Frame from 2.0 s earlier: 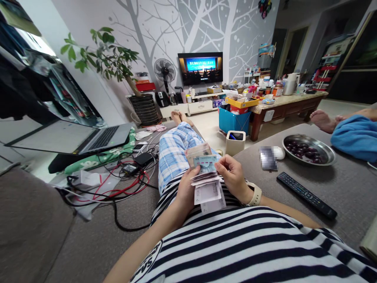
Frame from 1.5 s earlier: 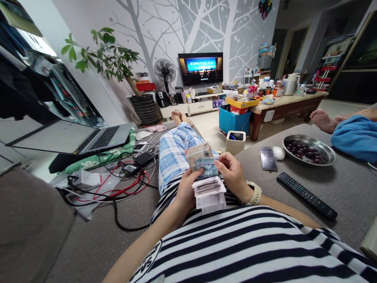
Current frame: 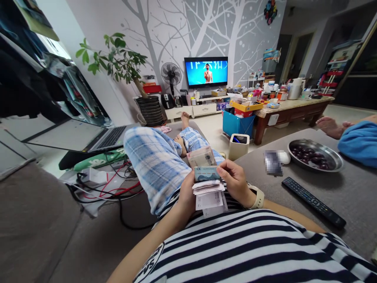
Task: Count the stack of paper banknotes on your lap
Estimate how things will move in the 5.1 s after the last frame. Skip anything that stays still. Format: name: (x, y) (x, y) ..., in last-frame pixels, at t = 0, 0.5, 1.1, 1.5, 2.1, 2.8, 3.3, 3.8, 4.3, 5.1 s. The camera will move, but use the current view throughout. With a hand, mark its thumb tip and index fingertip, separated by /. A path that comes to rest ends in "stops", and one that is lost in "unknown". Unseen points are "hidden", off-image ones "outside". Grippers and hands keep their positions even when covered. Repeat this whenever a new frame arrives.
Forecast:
stack of paper banknotes: (207, 182) (216, 180) (236, 175) (236, 174) (238, 180) (231, 175) stops
left hand: (202, 167)/(204, 172) (211, 168)/(213, 170) (234, 160)/(232, 162) (235, 162)/(235, 161) (229, 167)/(232, 161) (227, 163)/(225, 164) (230, 160)/(228, 165) (227, 165)/(227, 166) stops
right hand: (217, 168)/(218, 175) (226, 168)/(226, 175) (247, 163)/(244, 169) (244, 154)/(242, 161) (245, 156)/(244, 164) (242, 158)/(243, 165) (238, 160)/(238, 163) (240, 164)/(239, 165) (245, 161)/(239, 168) (243, 160)/(241, 168)

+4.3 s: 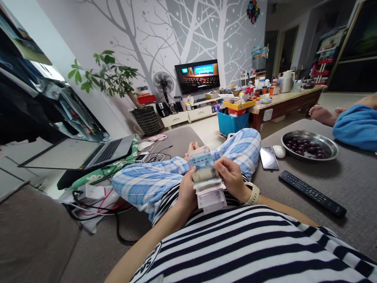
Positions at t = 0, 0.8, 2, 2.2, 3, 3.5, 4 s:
left hand: (202, 168)/(203, 169) (202, 168)/(202, 171) (203, 166)/(200, 170) (204, 168)/(199, 171) (201, 170)/(201, 176) (203, 167)/(201, 169) (199, 165)/(201, 168)

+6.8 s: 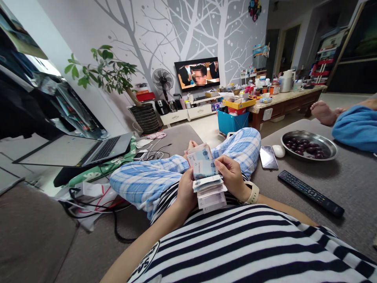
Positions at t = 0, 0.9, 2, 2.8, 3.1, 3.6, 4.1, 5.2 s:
left hand: (201, 169)/(199, 174) (198, 164)/(200, 166) (200, 165)/(201, 170) (201, 166)/(201, 168) (203, 168)/(199, 173) (200, 165)/(202, 168) (199, 167)/(201, 171) (204, 167)/(200, 171)

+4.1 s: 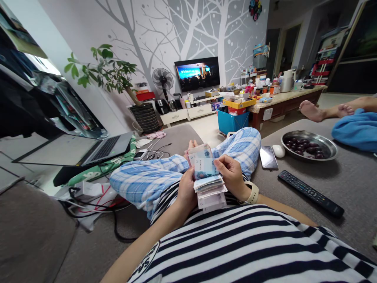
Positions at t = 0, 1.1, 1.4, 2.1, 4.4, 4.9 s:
left hand: (199, 167)/(201, 171) (204, 167)/(200, 171) (202, 166)/(200, 171) (200, 168)/(201, 173) (198, 165)/(197, 163) (199, 167)/(196, 169)

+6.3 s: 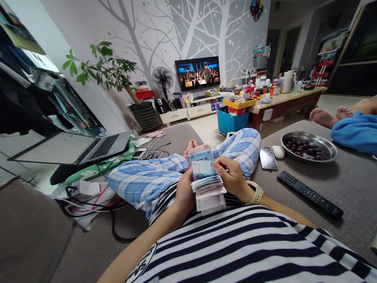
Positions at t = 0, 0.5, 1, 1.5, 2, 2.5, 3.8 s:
right hand: (214, 164)/(216, 173) (215, 162)/(213, 167) (216, 163)/(214, 170) (219, 163)/(213, 173) (210, 162)/(218, 163) (213, 164)/(216, 170) (214, 164)/(212, 171)

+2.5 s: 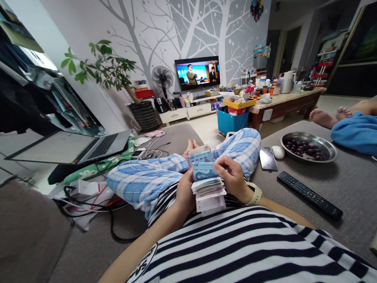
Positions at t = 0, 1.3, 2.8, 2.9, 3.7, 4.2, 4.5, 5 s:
right hand: (215, 165)/(217, 172) (216, 165)/(214, 173) (215, 164)/(212, 167) (215, 164)/(212, 167) (216, 166)/(212, 171) (213, 165)/(218, 174) (213, 163)/(221, 171) (215, 164)/(217, 173)

